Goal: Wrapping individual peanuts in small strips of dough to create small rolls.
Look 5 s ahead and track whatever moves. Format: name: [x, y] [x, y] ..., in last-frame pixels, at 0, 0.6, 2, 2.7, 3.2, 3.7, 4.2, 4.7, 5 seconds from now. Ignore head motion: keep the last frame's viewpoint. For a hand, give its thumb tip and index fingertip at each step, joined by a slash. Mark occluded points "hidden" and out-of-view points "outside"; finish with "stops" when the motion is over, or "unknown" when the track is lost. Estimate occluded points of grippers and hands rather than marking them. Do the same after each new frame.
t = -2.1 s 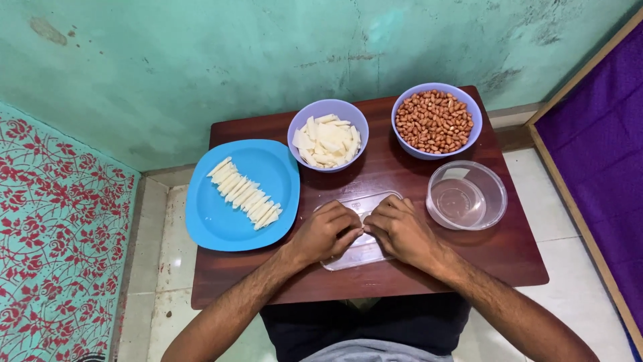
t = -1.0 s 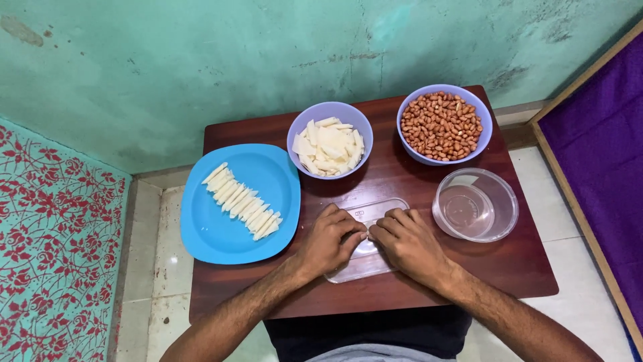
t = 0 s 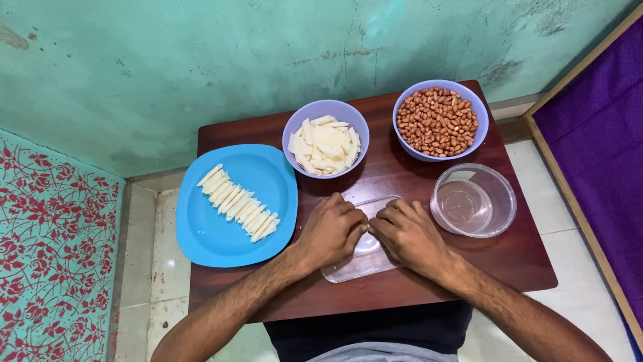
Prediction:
small white dough roll: hidden hidden [349, 202] [353, 202] [310, 215] [268, 227] [274, 229] [270, 230] [263, 217]
left hand: [366, 227]/[361, 227] [370, 228]/[363, 223] [342, 197]/[343, 193] [340, 200]/[343, 199] [294, 220]/[294, 215] [251, 236]/[251, 230] [258, 237]/[259, 234] [259, 238]/[255, 230] [256, 219]/[250, 219]
right hand: [373, 228]/[373, 226] [375, 226]/[375, 223] [347, 198]/[346, 196] [346, 201]/[343, 199] [307, 221]/[300, 213] [264, 228]/[256, 227] [272, 227]/[265, 229] [270, 224]/[267, 224] [253, 216]/[248, 206]

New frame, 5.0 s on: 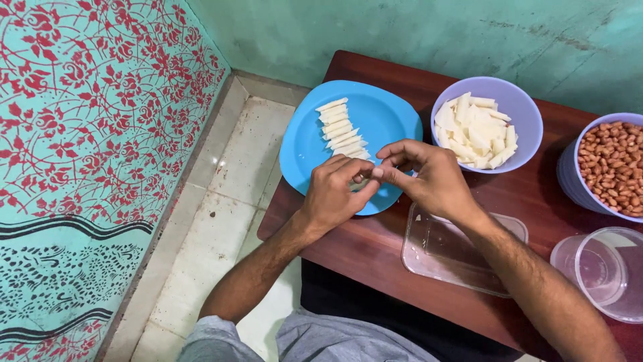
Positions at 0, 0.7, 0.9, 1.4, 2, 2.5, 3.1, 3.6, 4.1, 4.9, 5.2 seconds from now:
small white dough roll: [373, 173] [375, 164] [371, 185] stops
left hand: [378, 174]/[374, 172] [384, 168]/[378, 152] [372, 191]/[372, 183] [360, 192]/[364, 191] [361, 187]/[362, 186] [419, 156]/[417, 155] [459, 137]/[465, 128] [467, 106]/[481, 108] [472, 141]/[463, 138] [477, 112]/[483, 88] [465, 121]/[481, 85]
right hand: [381, 170]/[380, 157] [389, 169]/[384, 164] [383, 187]/[378, 181] [381, 187]/[380, 185] [380, 185]/[376, 183] [436, 159]/[437, 158] [483, 151]/[484, 131] [501, 132]/[498, 125] [475, 114]/[471, 107] [476, 118]/[478, 104] [478, 118]/[473, 109]

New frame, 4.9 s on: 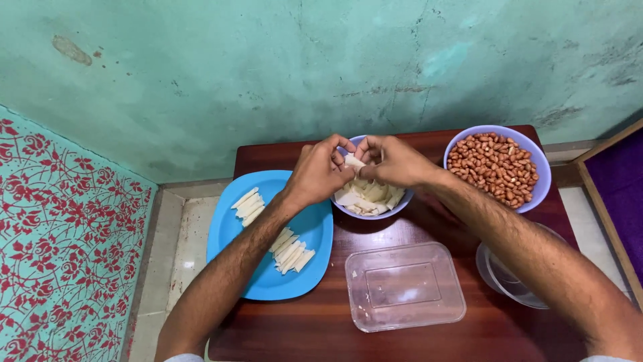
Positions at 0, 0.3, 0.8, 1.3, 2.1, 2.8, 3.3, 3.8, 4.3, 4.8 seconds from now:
thin white dough strip: [354, 161] [352, 172] [354, 174] [351, 162] [382, 145] [386, 144] [379, 142] hidden hidden hidden
left hand: [356, 170]/[352, 150] [347, 183]/[347, 151] [347, 185]/[345, 177] [344, 166]/[353, 157] [363, 185]/[378, 168] [367, 188]/[370, 174] [363, 184]/[372, 172] [365, 190]/[373, 173] [363, 186]/[372, 176] [363, 182]/[369, 179]
right hand: [358, 175]/[357, 162] [357, 177]/[352, 169] [358, 170]/[355, 158] [362, 160]/[355, 159] [392, 138]/[389, 140] [393, 137]/[385, 134] [385, 141]/[379, 136] [380, 164]/[363, 159] [384, 168]/[376, 171] [384, 168]/[375, 173]

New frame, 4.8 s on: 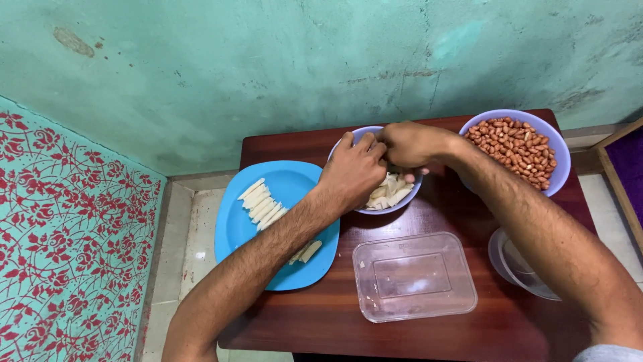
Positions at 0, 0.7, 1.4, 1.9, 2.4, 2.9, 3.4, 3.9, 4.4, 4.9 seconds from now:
small white dough square: hidden hidden hidden hidden hidden hidden hidden [380, 164] [403, 197] [415, 236]
left hand: [370, 172]/[377, 168] [366, 178]/[375, 146] [375, 164]/[378, 137] [369, 148]/[366, 136] [357, 158]/[360, 136] [370, 155]/[364, 147] [350, 176]/[354, 171] [383, 183]/[369, 158] [393, 198]/[392, 182] [409, 244]/[406, 236]
right hand: [391, 156]/[382, 162] [391, 154]/[389, 152] [395, 157]/[385, 133] [390, 148]/[384, 143] [384, 174]/[389, 169] [368, 166]/[360, 138] [388, 166]/[383, 158] [382, 164]/[381, 164] [403, 211]/[394, 184] [417, 245]/[398, 214]

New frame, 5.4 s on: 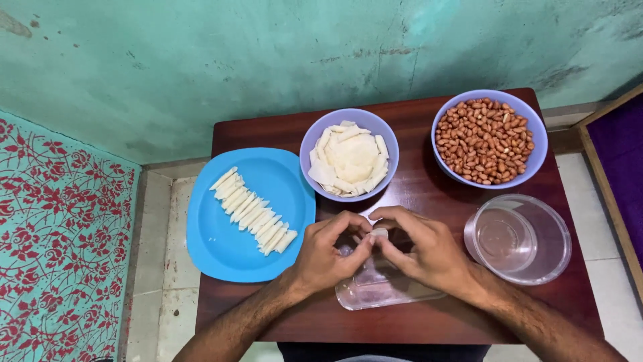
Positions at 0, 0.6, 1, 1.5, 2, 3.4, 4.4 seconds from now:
small white dough square: [378, 234] [372, 226] [374, 225] [369, 224] [368, 225] [372, 222] [375, 233]
left hand: [375, 238]/[373, 230] [358, 223]/[369, 214] [364, 227]/[371, 221] [368, 232]/[367, 225] [373, 234]/[368, 222] [369, 230]/[366, 222] [368, 232]/[360, 203]
right hand: [380, 240]/[368, 217] [381, 234]/[374, 216] [382, 232]/[375, 214] [380, 236]/[375, 222] [381, 231]/[379, 223] [382, 235]/[378, 225] [388, 234]/[387, 218]

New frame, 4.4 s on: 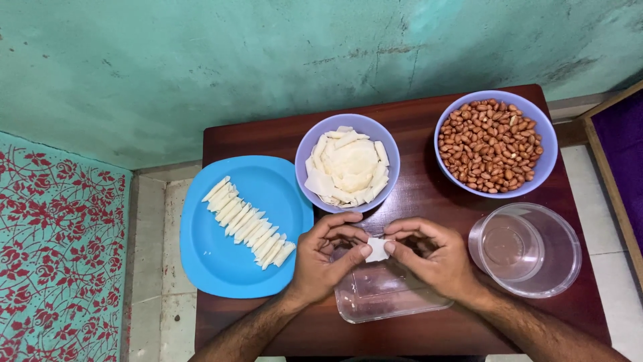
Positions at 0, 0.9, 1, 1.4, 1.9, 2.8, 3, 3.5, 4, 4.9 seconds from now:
left hand: [369, 250]/[360, 218] [377, 252]/[373, 239] [376, 251]/[373, 242] [373, 249]/[368, 241] [367, 244]/[365, 234] [375, 251]/[373, 239] [375, 253]/[372, 246] [374, 256]/[371, 249] [368, 249]/[367, 245] [373, 251]/[370, 244]
right hand: [389, 249]/[388, 231] [381, 252]/[377, 239] [380, 255]/[377, 242] [381, 251]/[379, 238] [379, 253]/[380, 225] [384, 251]/[379, 240] [382, 251]/[378, 245] [380, 257]/[377, 246] [381, 252]/[385, 245] [382, 251]/[376, 246]

